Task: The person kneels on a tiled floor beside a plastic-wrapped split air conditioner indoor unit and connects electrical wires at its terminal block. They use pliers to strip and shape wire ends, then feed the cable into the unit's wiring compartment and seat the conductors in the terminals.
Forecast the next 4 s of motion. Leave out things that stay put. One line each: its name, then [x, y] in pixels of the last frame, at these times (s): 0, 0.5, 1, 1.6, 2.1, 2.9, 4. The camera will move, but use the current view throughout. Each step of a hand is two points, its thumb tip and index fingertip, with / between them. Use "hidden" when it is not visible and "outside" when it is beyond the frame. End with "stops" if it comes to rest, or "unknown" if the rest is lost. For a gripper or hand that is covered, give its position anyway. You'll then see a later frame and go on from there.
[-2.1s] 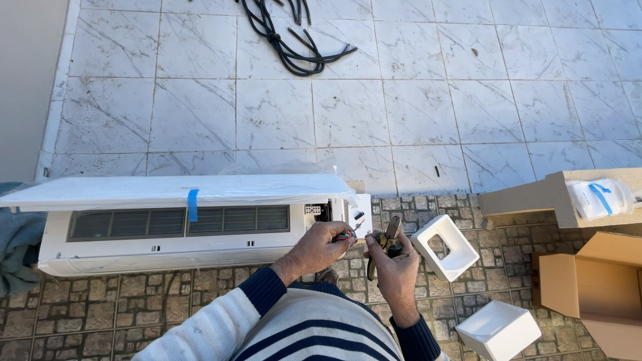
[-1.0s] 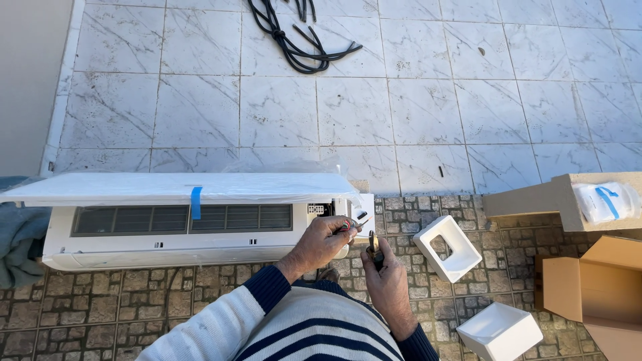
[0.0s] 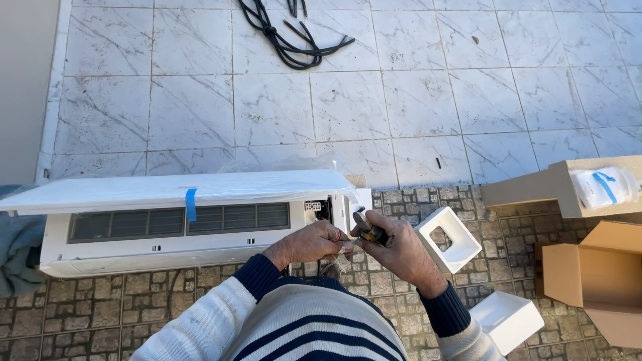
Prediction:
yellow and black pliers: [368, 230] [385, 239] [380, 257] [366, 253] [368, 238] [370, 247] [360, 240]
left hand: [352, 246]/[338, 261] [354, 241]/[355, 242] [356, 239]/[358, 243] [357, 241]/[356, 244] [356, 239]/[358, 248] [354, 241]/[351, 253] [348, 229]/[342, 247]
right hand: [356, 244]/[355, 221] [362, 241]/[367, 233] [373, 267]/[378, 265] [357, 260]/[367, 244] [357, 247]/[362, 223] [362, 256]/[370, 237] [353, 244]/[357, 223]

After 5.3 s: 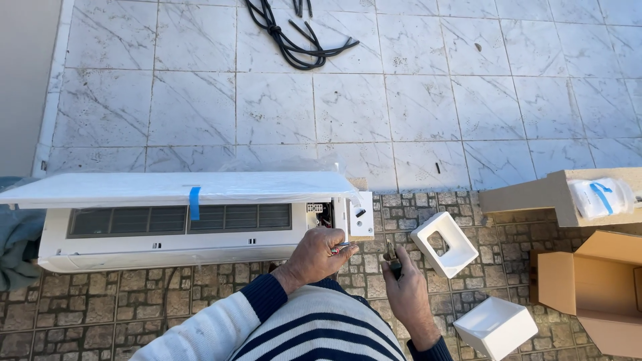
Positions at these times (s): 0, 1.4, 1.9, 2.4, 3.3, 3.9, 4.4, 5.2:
yellow and black pliers: [392, 259] [378, 245] [376, 241] [375, 240] [365, 247] [368, 252] stops
electrical cable with colored wire ends: [340, 247] [347, 240] [351, 236] [351, 235] [346, 231] [351, 242] stops
left hand: [357, 250]/[331, 253] [349, 250]/[344, 245] [351, 249]/[349, 234] [352, 246]/[350, 241] [357, 234]/[352, 236] [364, 253]/[341, 249] [370, 250]/[340, 248] [360, 246]/[358, 243]
right hand: [386, 262]/[401, 248] [362, 248]/[365, 238] [359, 246]/[366, 232] [356, 245]/[362, 231] [359, 256]/[368, 232] [352, 257]/[360, 248] [357, 253]/[356, 248] [360, 256]/[373, 243]

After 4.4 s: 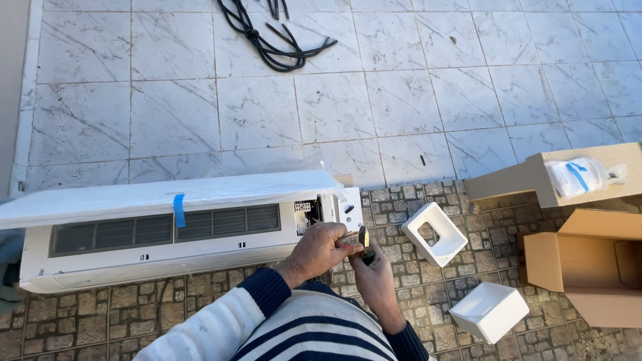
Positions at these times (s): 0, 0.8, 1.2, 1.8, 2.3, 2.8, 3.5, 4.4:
yellow and black pliers: [365, 247] [363, 246] [368, 248] [384, 243] [369, 237] [374, 241] [361, 251] [356, 233]
electrical cable with colored wire ends: [347, 238] [346, 237] [352, 241] [343, 225] [344, 230] [346, 236] [342, 232] [343, 218]
left hand: [362, 246]/[333, 245] [352, 242]/[350, 240] [361, 249]/[345, 245] [356, 230]/[341, 231] [346, 240]/[340, 231] [353, 240]/[350, 239] [352, 235]/[346, 233] [347, 227]/[346, 236]
right hand: [350, 250]/[349, 245] [353, 252]/[365, 239] [352, 253]/[357, 244] [363, 240]/[368, 241] [348, 239]/[354, 227] [365, 236]/[364, 230] [352, 258]/[365, 239] [346, 234]/[352, 224]

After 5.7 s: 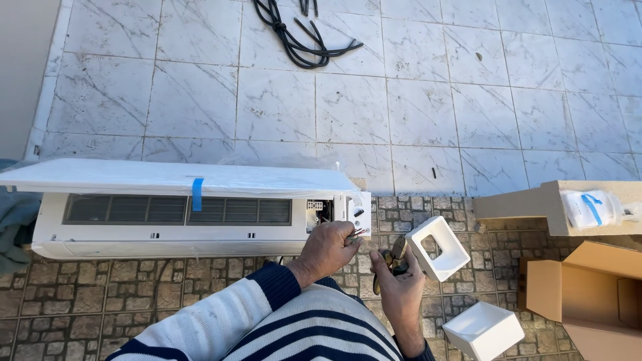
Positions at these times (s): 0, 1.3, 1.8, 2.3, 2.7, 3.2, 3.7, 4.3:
yellow and black pliers: [393, 262] [380, 253] [367, 249] [375, 251] [413, 259] [371, 249] [370, 254] [369, 287]
electrical cable with colored wire ends: [354, 236] [352, 232] [353, 233] [359, 240] [354, 239] [355, 241] [354, 246] [328, 234]
left hand: [362, 242]/[343, 245] [360, 237]/[348, 245] [361, 237]/[358, 238] [368, 250]/[351, 247] [363, 241]/[346, 243] [362, 249]/[342, 249] [366, 257]/[347, 253] [340, 245]/[319, 247]
right hand: [374, 254]/[383, 253] [370, 255]/[388, 243] [359, 253]/[367, 239] [360, 253]/[373, 245] [409, 242]/[406, 240] [364, 255]/[379, 235] [358, 257]/[368, 251] [357, 278]/[360, 283]

